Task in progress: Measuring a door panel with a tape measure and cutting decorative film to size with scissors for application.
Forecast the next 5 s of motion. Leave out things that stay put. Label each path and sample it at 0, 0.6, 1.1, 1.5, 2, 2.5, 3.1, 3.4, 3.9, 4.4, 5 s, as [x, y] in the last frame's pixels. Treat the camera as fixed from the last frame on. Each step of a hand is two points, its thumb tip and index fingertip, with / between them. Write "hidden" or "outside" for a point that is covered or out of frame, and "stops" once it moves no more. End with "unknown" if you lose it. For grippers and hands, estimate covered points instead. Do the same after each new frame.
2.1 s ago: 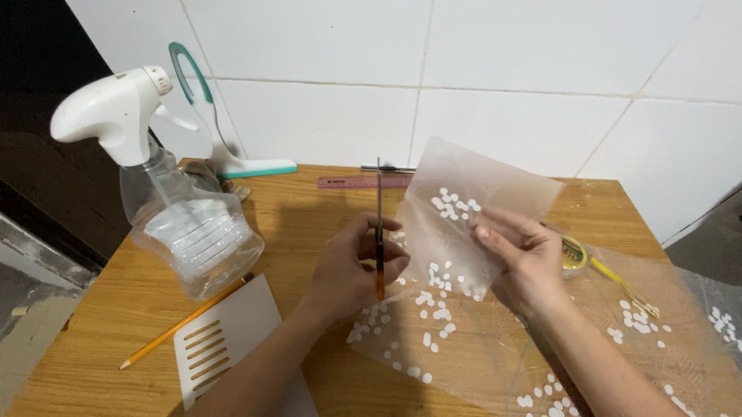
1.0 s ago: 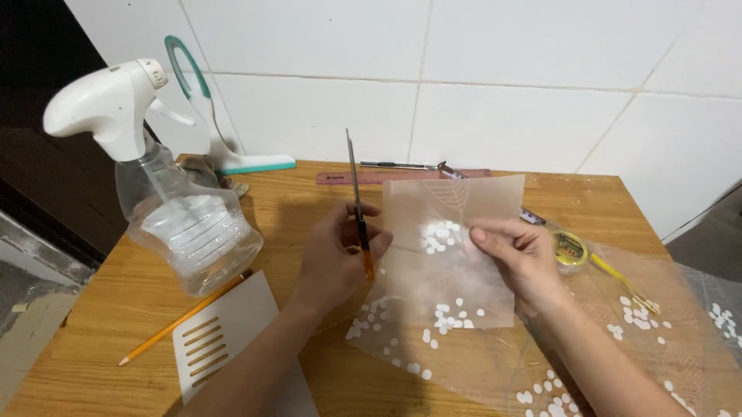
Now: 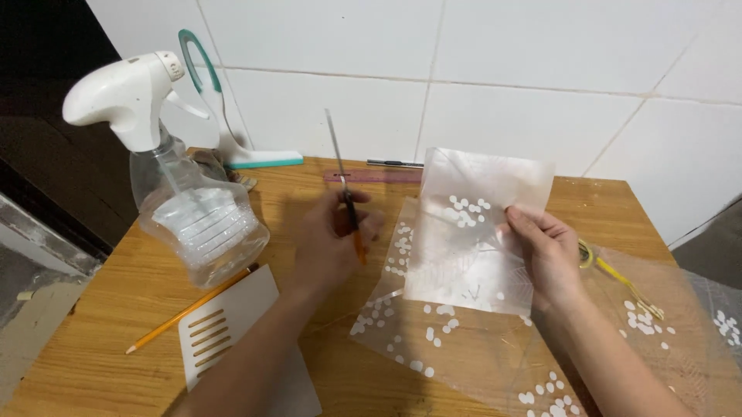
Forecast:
scissors with orange and black handles: [348, 197] [364, 208] [338, 197] [337, 196] [351, 208] [343, 199] [307, 193] [281, 191] [314, 194] [342, 199] [377, 215]
small piece of frosted patterned film: [479, 229] [464, 259] [427, 244] [427, 232] [436, 246] [443, 247] [426, 225] [414, 199] [454, 193] [478, 196] [502, 185]
left hand: [379, 217]/[366, 202] [387, 238]/[378, 211] [365, 222]/[354, 195] [387, 220]/[362, 194] [388, 234]/[374, 202] [385, 230]/[367, 198] [369, 208]/[342, 192] [349, 188]/[321, 185] [380, 210]/[351, 197] [386, 219]/[364, 208] [404, 238]/[383, 215]
right hand: [514, 210]/[510, 212] [496, 243]/[492, 239] [471, 255]/[454, 262] [481, 246]/[457, 249] [465, 248]/[471, 213] [466, 246]/[474, 217] [462, 253]/[457, 233] [459, 255]/[456, 249] [477, 232]/[477, 225] [483, 224]/[491, 218] [516, 215]/[519, 210]

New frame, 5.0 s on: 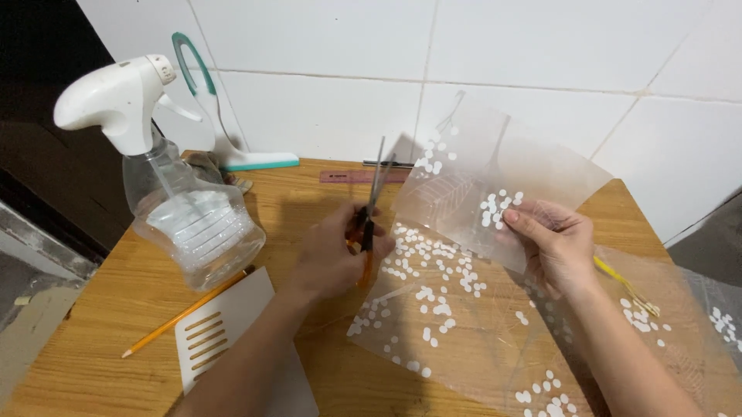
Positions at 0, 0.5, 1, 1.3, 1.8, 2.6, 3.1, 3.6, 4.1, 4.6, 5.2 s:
scissors with orange and black handles: [371, 217] [387, 229] [386, 230] [387, 229] [383, 229] [384, 229] [383, 227] [379, 225] [378, 225] [385, 233] [375, 217]
small piece of frosted patterned film: [496, 185] [513, 177] [516, 176] [513, 177] [512, 178] [510, 179] [512, 177] [529, 169] [529, 164] [528, 167] [519, 173]
left hand: [398, 240]/[377, 216] [400, 263]/[385, 237] [397, 262]/[387, 245] [401, 261]/[387, 251] [397, 262]/[384, 251] [394, 260]/[386, 250] [395, 260]/[383, 251] [388, 255]/[385, 249] [390, 251]/[374, 263] [386, 257]/[382, 256] [392, 247]/[383, 224]
right hand: [510, 215]/[513, 210] [521, 211]/[526, 206] [522, 211]/[527, 206] [519, 215]/[525, 207] [519, 214]/[522, 210] [517, 216]/[519, 210] [518, 214]/[521, 209] [530, 208]/[535, 202] [530, 206]/[535, 198] [527, 206]/[532, 199] [525, 207]/[531, 203]

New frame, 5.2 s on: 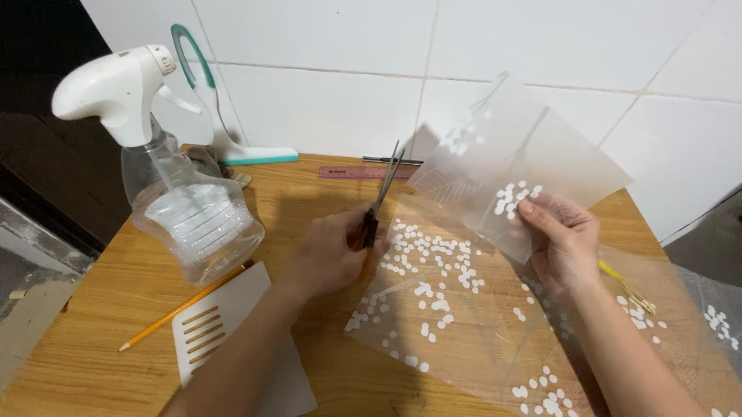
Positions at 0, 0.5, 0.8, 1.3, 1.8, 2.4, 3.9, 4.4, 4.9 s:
scissors with orange and black handles: [374, 212] [354, 198] [344, 190] [353, 195] [304, 179] [390, 225] [421, 259] [419, 255] [406, 247]
small piece of frosted patterned film: [518, 169] [472, 211] [455, 229] [446, 251] [426, 203] [497, 170] [485, 196] [498, 179] [493, 195]
left hand: [391, 242]/[382, 220] [379, 221]/[356, 189] [373, 211]/[354, 192] [378, 222]/[365, 201] [358, 192]/[339, 175] [416, 255]/[407, 232] [413, 289]/[429, 259] [407, 286]/[429, 250] [380, 274]/[395, 236]
right hand: [524, 203]/[529, 200] [486, 229]/[492, 216] [478, 245]/[481, 226] [471, 268]/[469, 244] [473, 248]/[470, 233] [515, 200]/[518, 192] [513, 207]/[513, 195] [514, 213]/[554, 161] [507, 218]/[534, 181]

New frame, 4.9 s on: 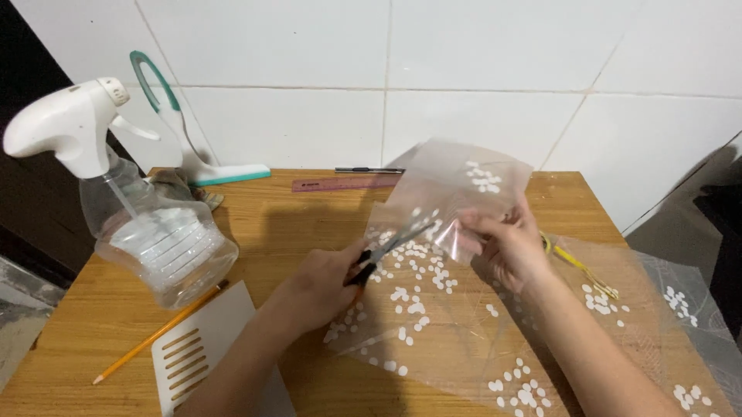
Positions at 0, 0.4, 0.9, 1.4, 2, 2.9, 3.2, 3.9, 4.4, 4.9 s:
scissors with orange and black handles: [379, 253] [319, 205] [332, 217] [359, 241] [392, 267] [390, 262] stops
small piece of frosted patterned film: [458, 197] [422, 224] [399, 230] [478, 156] [485, 153] [467, 168] stops
left hand: [355, 282]/[368, 243] [356, 232]/[341, 202] [358, 241]/[348, 215] [379, 268]/[377, 235] [386, 296]/[396, 271] [371, 293]/[391, 253] [379, 294]/[394, 269] [377, 292]/[392, 256] [368, 293]/[392, 252] [377, 288]/[385, 258]
right hand: [472, 218]/[495, 181] [452, 254]/[475, 187] [422, 252]/[428, 208] [488, 198]/[513, 163] [494, 201]/[529, 164] [481, 207]/[525, 165] [477, 209]/[524, 166] [477, 208]/[523, 168] [476, 209]/[522, 168] [478, 204]/[508, 176]

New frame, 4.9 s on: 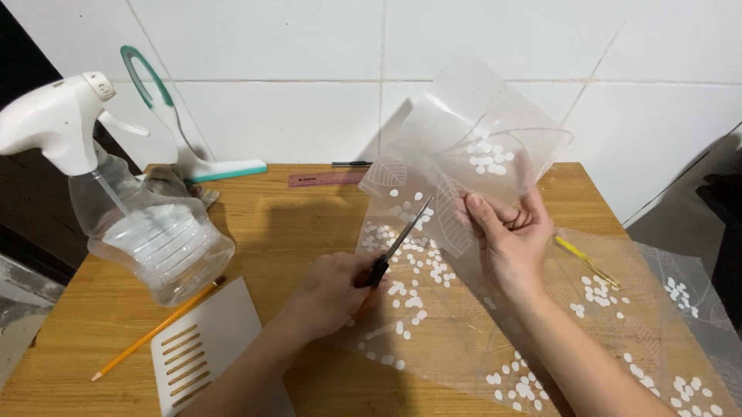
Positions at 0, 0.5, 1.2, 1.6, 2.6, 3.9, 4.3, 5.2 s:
small piece of frosted patterned film: [465, 158] [462, 159] [458, 162] [452, 165] [437, 179] [435, 193] [441, 200] [429, 202]
left hand: [375, 283]/[383, 253] [380, 282]/[385, 249] [381, 279]/[387, 250] [381, 278]/[390, 250] [384, 277]/[386, 247] [380, 282]/[385, 263] [384, 285]/[389, 261] [389, 283]/[392, 269]
right hand: [476, 197]/[507, 168] [472, 198]/[510, 164] [470, 203]/[510, 163] [463, 206]/[503, 165] [450, 213]/[492, 166] [469, 204]/[506, 162] [468, 206]/[509, 167] [461, 208]/[504, 166]

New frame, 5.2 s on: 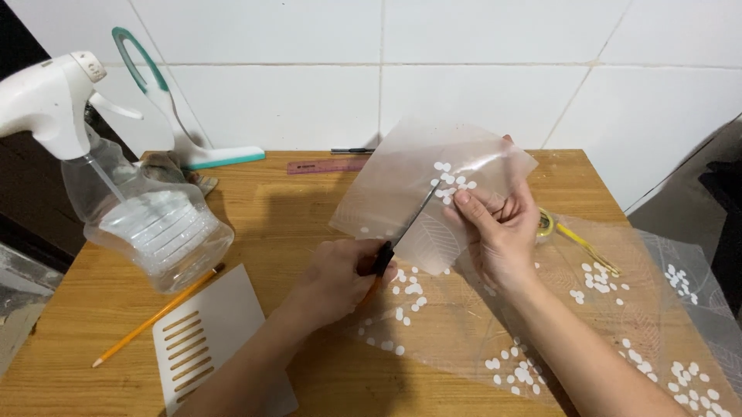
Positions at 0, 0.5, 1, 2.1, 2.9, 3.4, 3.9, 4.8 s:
scissors with orange and black handles: [391, 246] [392, 249] [392, 248] [397, 253] [399, 252] [370, 252] [407, 263] [409, 255]
small piece of frosted patterned film: [429, 190] [425, 197] [421, 199] [426, 206] [424, 211] [458, 186] [494, 139] [442, 162]
left hand: [389, 272]/[391, 258] [393, 270]/[391, 263] [389, 269]/[391, 264] [389, 275]/[386, 272] [391, 277]/[391, 272] [359, 282]/[363, 270] [407, 295]/[418, 256] [424, 290]/[415, 270]
right hand: [461, 196]/[505, 154] [457, 199]/[498, 153] [454, 206]/[493, 163] [464, 193]/[501, 150] [460, 194]/[501, 151] [503, 170]/[558, 124] [492, 136]/[557, 68] [468, 164]/[538, 70]

